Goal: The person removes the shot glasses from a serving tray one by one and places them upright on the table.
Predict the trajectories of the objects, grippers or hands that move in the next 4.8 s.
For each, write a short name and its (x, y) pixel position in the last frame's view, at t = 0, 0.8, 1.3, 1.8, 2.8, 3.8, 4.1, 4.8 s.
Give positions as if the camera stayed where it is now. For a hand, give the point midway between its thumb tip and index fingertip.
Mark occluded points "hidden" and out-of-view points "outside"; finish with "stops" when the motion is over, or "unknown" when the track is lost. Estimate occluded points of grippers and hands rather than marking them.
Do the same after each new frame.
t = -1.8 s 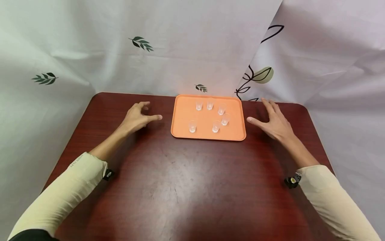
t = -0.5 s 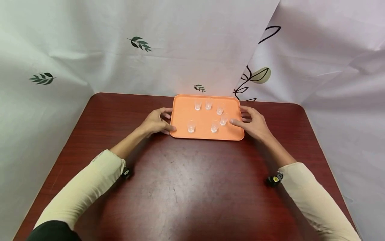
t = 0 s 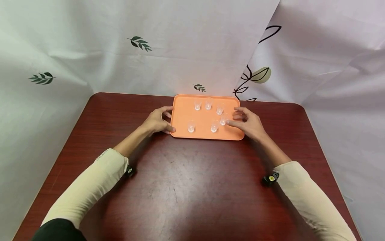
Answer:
clear shot glass: (223, 120) (224, 121) (225, 120) (232, 116) (249, 104) stops
right hand: (229, 114) (225, 118) (223, 118) (232, 112) (250, 101) (251, 101) (252, 103) (253, 108)

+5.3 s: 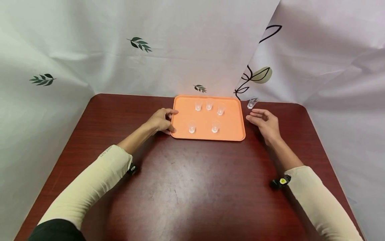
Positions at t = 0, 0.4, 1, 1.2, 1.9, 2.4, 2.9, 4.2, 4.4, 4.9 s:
clear shot glass: (215, 128) (215, 128) (215, 128) (215, 128) (216, 127) (216, 128) (219, 127) (241, 119) (245, 116) (254, 114)
right hand: (249, 113) (240, 115) (224, 124) (219, 126) (213, 126) (213, 126) (217, 125) (240, 115) (245, 113) (255, 110)

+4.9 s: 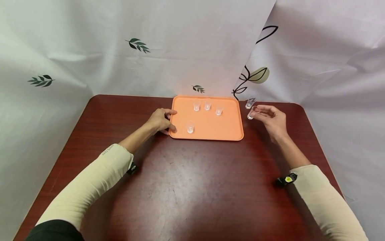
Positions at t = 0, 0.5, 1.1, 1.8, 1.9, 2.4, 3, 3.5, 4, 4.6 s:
clear shot glass: (252, 114) (256, 109) (260, 106) stops
right hand: (253, 110) (258, 104) (261, 102) (262, 101) (261, 101) (263, 101) (265, 105) (264, 110) (253, 108) (236, 107)

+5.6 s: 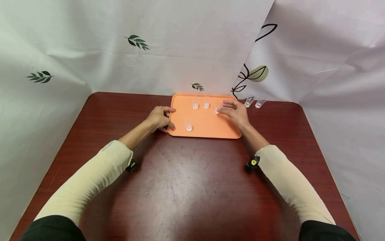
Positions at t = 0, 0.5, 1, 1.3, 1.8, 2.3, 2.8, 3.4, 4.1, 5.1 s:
clear shot glass: (218, 109) (218, 107) (218, 111) (222, 112) (230, 114) (236, 112) (246, 110) (259, 111) (273, 109) (270, 105)
right hand: (219, 105) (215, 105) (215, 107) (219, 108) (227, 110) (234, 108) (244, 106) (260, 107) (274, 106) (270, 101)

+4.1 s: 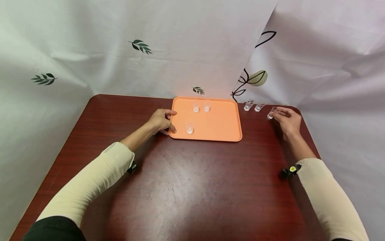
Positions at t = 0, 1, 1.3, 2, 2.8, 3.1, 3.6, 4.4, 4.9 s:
right hand: (273, 110) (269, 105) (269, 105) (271, 109) (273, 115) (268, 117) (252, 118) (221, 121) (204, 125)

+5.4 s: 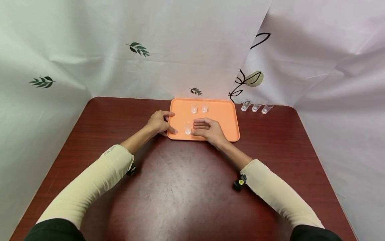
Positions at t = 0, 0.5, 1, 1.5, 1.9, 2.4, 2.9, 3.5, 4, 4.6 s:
clear shot glass: (188, 129) (189, 128) (190, 129) (197, 130) (207, 129) (224, 125) (237, 121) (251, 117) (260, 115) (266, 115)
right hand: (190, 127) (184, 127) (185, 128) (193, 128) (204, 126) (222, 121) (237, 117) (251, 112) (260, 112) (267, 112)

